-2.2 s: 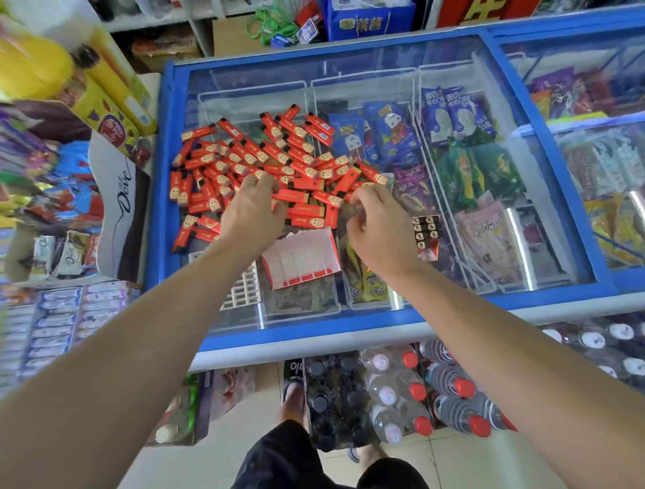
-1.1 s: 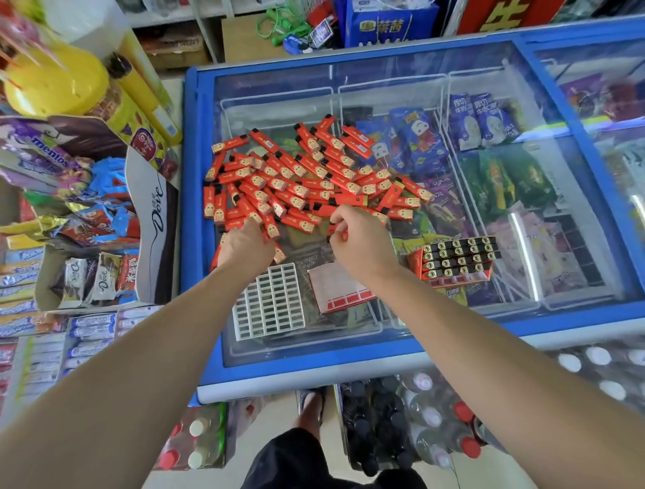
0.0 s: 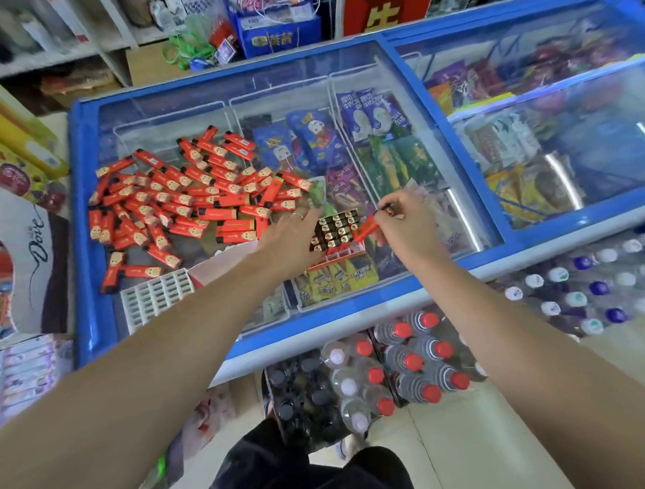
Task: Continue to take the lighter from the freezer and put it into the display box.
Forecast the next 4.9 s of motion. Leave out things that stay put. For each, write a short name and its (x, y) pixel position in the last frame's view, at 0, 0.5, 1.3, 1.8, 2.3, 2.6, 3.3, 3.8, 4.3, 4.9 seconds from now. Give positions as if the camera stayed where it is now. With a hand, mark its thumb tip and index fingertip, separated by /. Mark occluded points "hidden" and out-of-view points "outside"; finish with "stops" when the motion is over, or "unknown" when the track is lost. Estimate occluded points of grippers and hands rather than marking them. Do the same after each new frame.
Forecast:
red lighter: (369, 226) (369, 229) (359, 239) (356, 234) hidden hidden hidden hidden hidden hidden
small bunch of red lighters: hidden hidden hidden hidden hidden hidden (220, 213) (226, 192) (230, 187) (234, 196)
left hand: (321, 251)/(320, 211) (312, 248)/(317, 217) (310, 247)/(315, 218) (303, 246)/(300, 211) (207, 222)/(206, 216) (201, 222)/(203, 206) (216, 215)/(213, 215) (219, 194)/(210, 189) (221, 200)/(219, 190) (229, 210)/(223, 193)
right hand: (379, 216)/(377, 209) (373, 236)/(367, 224) (363, 235)/(363, 232) (366, 207)/(365, 205) (276, 205)/(274, 197) (260, 208)/(262, 201) (266, 191)/(269, 185) (276, 195)/(279, 175) (249, 208)/(236, 208) (246, 223)/(245, 211)

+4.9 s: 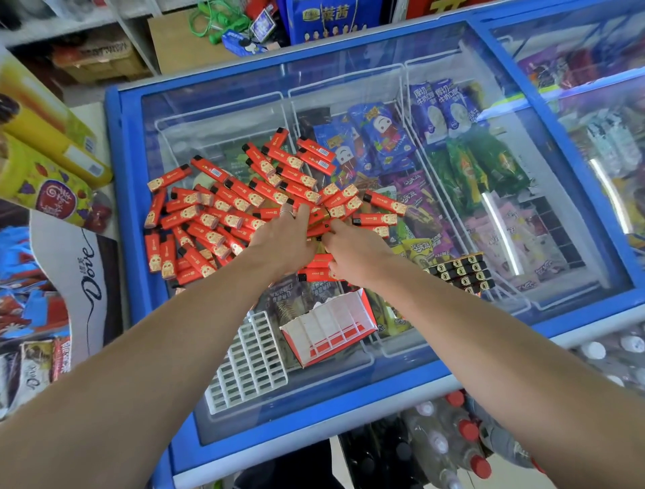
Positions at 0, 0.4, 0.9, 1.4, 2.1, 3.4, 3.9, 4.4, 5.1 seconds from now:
small bunch of red lighters: (315, 222) (315, 225) (274, 227) (249, 262) (267, 305) (270, 307) (270, 308) (269, 308) (274, 301)
red lighter: hidden hidden (318, 253) (325, 244) (320, 327) (304, 326) (298, 321) (299, 319) (330, 341)
left hand: (310, 239)/(301, 217) (308, 237)/(300, 222) (277, 241)/(270, 240) (266, 265)/(257, 275) (283, 319)/(270, 315) (284, 318)/(274, 313) (281, 321)/(276, 319) (281, 321)/(275, 317) (294, 312)/(280, 313)
right hand: (332, 256)/(328, 240) (333, 256)/(329, 243) (331, 260)/(318, 240) (324, 242)/(330, 219) (324, 321)/(326, 314) (299, 325)/(301, 317) (297, 312)/(302, 314) (305, 315)/(307, 324) (331, 340)/(328, 317)

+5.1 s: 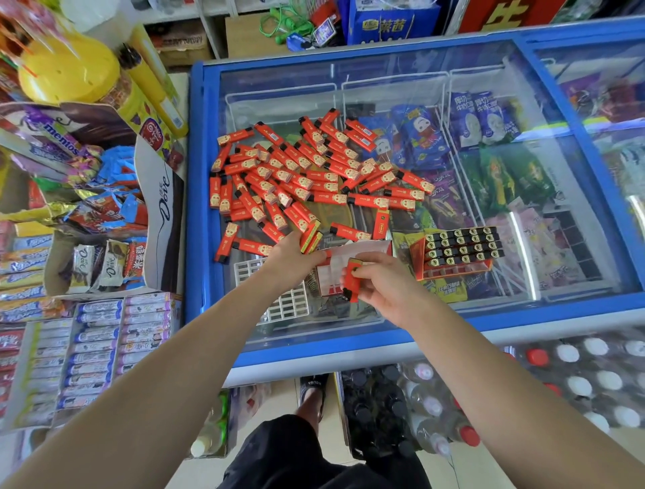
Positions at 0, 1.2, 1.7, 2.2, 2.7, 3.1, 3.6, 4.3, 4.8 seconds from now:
small bunch of red lighters: (310, 238) (310, 239) (310, 237) (330, 212) (332, 212) (331, 211) (322, 230) stops
red lighter: (352, 279) (334, 254) (332, 255) hidden hidden hidden hidden hidden hidden
red lighter: hidden hidden hidden hidden hidden (348, 230) (370, 250) (352, 251) (354, 251)
left hand: (325, 250)/(314, 249) (324, 249)/(314, 243) (323, 247)/(314, 245) (338, 203)/(341, 224) (349, 211)/(346, 215) (345, 216)/(347, 217) (334, 240)/(324, 237) stops
right hand: (353, 277)/(353, 260) (348, 253)/(342, 250) (345, 252)/(343, 257) (343, 237)/(344, 233) (343, 247)/(356, 227) (353, 252)/(359, 236) (380, 248)/(378, 242) (362, 250)/(352, 239) (366, 254)/(359, 251)

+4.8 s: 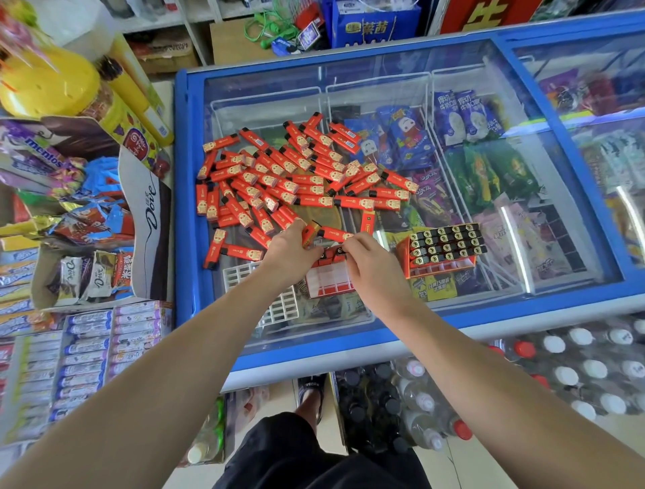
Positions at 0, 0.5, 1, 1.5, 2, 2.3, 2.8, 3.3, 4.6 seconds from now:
red lighter: hidden hidden (334, 216) (349, 223) (364, 233) (367, 234) (350, 252) stops
left hand: (320, 245)/(310, 238) (326, 231)/(315, 232) (333, 189)/(346, 208) (340, 205)/(344, 224) (338, 248)/(334, 238) (333, 245)/(335, 245) (330, 245)/(334, 244) (330, 245)/(333, 243) (347, 243)/(333, 247)
right hand: (352, 255)/(345, 253) (354, 257)/(344, 245) (342, 245)/(343, 223) (359, 235)/(358, 219) (374, 236)/(374, 232) (375, 232)/(380, 232) (356, 253)/(353, 246) (359, 257)/(356, 253) (370, 231)/(375, 222)

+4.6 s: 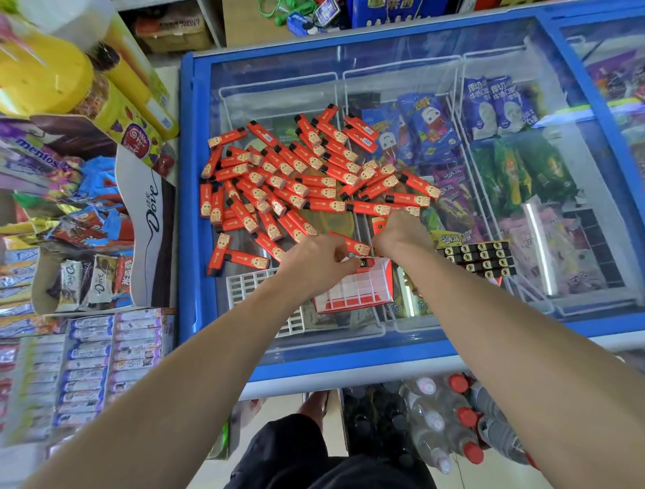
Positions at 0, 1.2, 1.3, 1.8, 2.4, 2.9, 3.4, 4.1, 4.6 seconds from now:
red lighter: (379, 226) (386, 263) (389, 261) (379, 263) (379, 264) (377, 264) (362, 264) stops
handful of red lighters: hidden hidden hidden hidden hidden hidden hidden (332, 236) (316, 206)
left hand: (359, 257)/(343, 260) (341, 251)/(331, 253) (341, 252)/(329, 254) (341, 252)/(327, 262) (341, 254)/(327, 263) (341, 255)/(327, 265) (305, 232)/(294, 243) (286, 242)/(250, 223) (249, 225)/(239, 219)
right hand: (385, 242)/(391, 231) (397, 265)/(393, 259) (399, 265)/(396, 258) (388, 267)/(382, 255) (391, 272)/(380, 262) (388, 273)/(387, 267) (363, 235)/(363, 224) (342, 239)/(346, 234) (317, 212)/(319, 202)

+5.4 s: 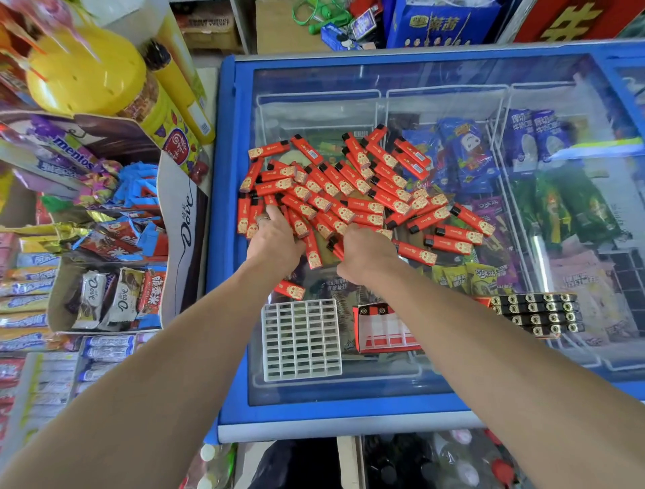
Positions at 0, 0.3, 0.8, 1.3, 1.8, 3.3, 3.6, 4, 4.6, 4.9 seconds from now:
handful of red lighters: (270, 207) (271, 208) (282, 210) (291, 207) (298, 202) (240, 298) (243, 294) (247, 298) (250, 299) (239, 292)
handful of red lighters: (338, 248) (344, 248) (358, 215) (342, 211) (354, 207) (290, 310) (284, 299) (279, 293) (273, 302) (274, 311)
left hand: (302, 240)/(272, 213) (290, 234)/(271, 219) (294, 210)/(283, 211) (319, 213)/(290, 221) (307, 222)/(294, 220) (258, 306)/(254, 318) (260, 306)/(253, 316) (262, 312)/(256, 316) (257, 312)/(244, 316) (254, 305)/(242, 312)
right hand: (350, 262)/(353, 242) (351, 262)/(356, 251) (360, 228)/(362, 207) (348, 221)/(350, 207) (349, 223)/(353, 220) (272, 335)/(279, 314) (271, 326)/(268, 300) (273, 303)/(265, 297) (269, 304)/(259, 294) (271, 314)/(262, 302)

